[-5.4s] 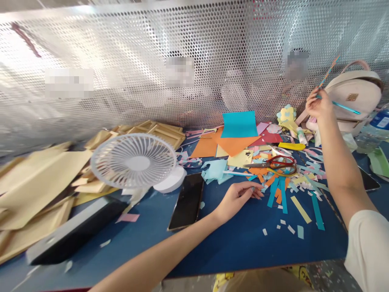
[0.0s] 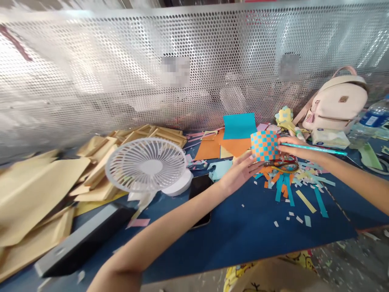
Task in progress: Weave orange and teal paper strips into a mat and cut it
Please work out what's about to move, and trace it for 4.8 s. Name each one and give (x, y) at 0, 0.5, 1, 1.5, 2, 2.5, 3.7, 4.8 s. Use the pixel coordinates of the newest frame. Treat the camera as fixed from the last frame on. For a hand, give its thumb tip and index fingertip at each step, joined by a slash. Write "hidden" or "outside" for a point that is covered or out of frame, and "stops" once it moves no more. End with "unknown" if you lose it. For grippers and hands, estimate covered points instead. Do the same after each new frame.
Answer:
orange and teal woven paper mat: (265, 146) (265, 164) (270, 182) (266, 219) stops
shiny teal pencil: (312, 148) (326, 160) (325, 169) (303, 197) (286, 185) (282, 191) (289, 184) (288, 174)
left hand: (255, 155)/(260, 150) (263, 169)/(264, 165) (262, 201)/(270, 192) (230, 239)/(248, 239) (243, 233)/(247, 220) (242, 235)/(247, 216) (243, 232)/(249, 216) (247, 236)/(252, 217)
right hand: (275, 148)/(280, 149) (286, 153)/(279, 156) (278, 164)/(277, 164) (265, 181)/(263, 178) (243, 196)/(258, 199) (243, 195)/(255, 198) (249, 189)/(261, 194) (251, 186)/(262, 194)

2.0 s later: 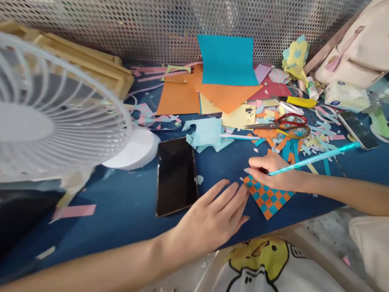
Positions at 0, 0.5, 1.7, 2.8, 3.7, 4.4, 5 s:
shiny teal pencil: (312, 160) (309, 168) (316, 159) (320, 146) (319, 146) (317, 141) (323, 142)
left hand: (246, 213)/(248, 195) (245, 214)/(249, 192) (246, 212)/(251, 191) (251, 215)/(255, 192) (248, 213)/(254, 191) (237, 217)/(248, 210) (269, 214)/(270, 195)
right hand: (246, 171)/(266, 174) (244, 169)/(263, 173) (252, 160)/(270, 168) (257, 158)/(272, 168) (254, 159)/(276, 164) (261, 149)/(282, 159) (260, 159)/(281, 162)

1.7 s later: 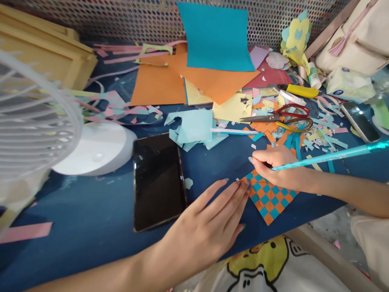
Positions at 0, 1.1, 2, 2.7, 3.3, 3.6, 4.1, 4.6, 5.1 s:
shiny teal pencil: (328, 157) (334, 142) (332, 142) (333, 136) (335, 137) (327, 145) (329, 148) (329, 157) (329, 163)
left hand: (245, 219)/(250, 194) (251, 221)/(254, 194) (247, 220)/(253, 194) (234, 228)/(247, 216) (272, 220)/(271, 198) (270, 214)/(268, 193) (271, 214)/(269, 192) (269, 211)/(263, 194) (269, 212)/(263, 195)
right hand: (251, 159)/(272, 168) (256, 157)/(274, 168) (253, 158)/(280, 164) (262, 147)/(287, 157) (260, 158)/(284, 160) (259, 159)/(283, 161) (262, 155)/(285, 160) (262, 159)/(285, 163) (262, 162)/(284, 165)

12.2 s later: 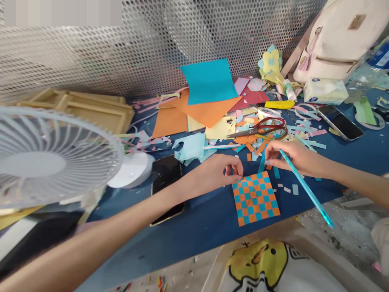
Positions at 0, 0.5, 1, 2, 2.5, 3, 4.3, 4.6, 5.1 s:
orange and teal woven paper mat: (255, 198) (251, 188) (246, 192) stops
shiny teal pencil: (306, 187) (279, 185) (298, 151) (281, 165) (281, 164) (282, 167) (282, 160) (285, 156) (286, 149)
left hand: (238, 176)/(239, 180) (227, 186)/(228, 192) (229, 210)/(234, 212) (236, 223)/(239, 204) (236, 222)/(238, 203) (235, 221)/(238, 203) (234, 216)/(237, 199) stops
right hand: (266, 163)/(268, 161) (251, 168)/(261, 160) (229, 149)/(233, 154) (226, 174)/(244, 176) (227, 173)/(244, 175) (227, 174)/(243, 176) (228, 169)/(245, 173) (231, 166)/(249, 171) (234, 165)/(252, 170)

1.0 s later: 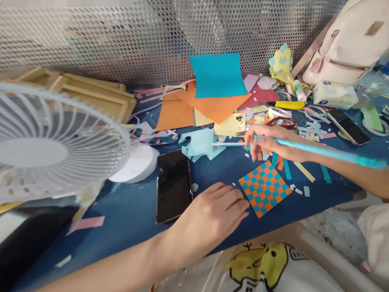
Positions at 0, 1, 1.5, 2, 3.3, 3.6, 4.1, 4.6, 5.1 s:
shiny teal pencil: (325, 152) (302, 166) (302, 165) (303, 168) (303, 161) (306, 157) (307, 150) (315, 145) (304, 149)
left hand: (244, 209)/(248, 211) (249, 222)/(251, 203) (249, 222)/(251, 202) (249, 221)/(250, 203) (246, 215)/(248, 199) (246, 215)/(248, 198) (245, 215)/(248, 197) (244, 229)/(255, 218) (253, 225)/(261, 203)
right hand: (250, 147)/(251, 152) (240, 173)/(259, 176) (241, 171)/(259, 174) (242, 172)/(259, 176) (243, 167)/(261, 172) (246, 164)/(264, 171) (249, 163)/(268, 169) (271, 129)/(273, 137) (249, 163)/(270, 165)

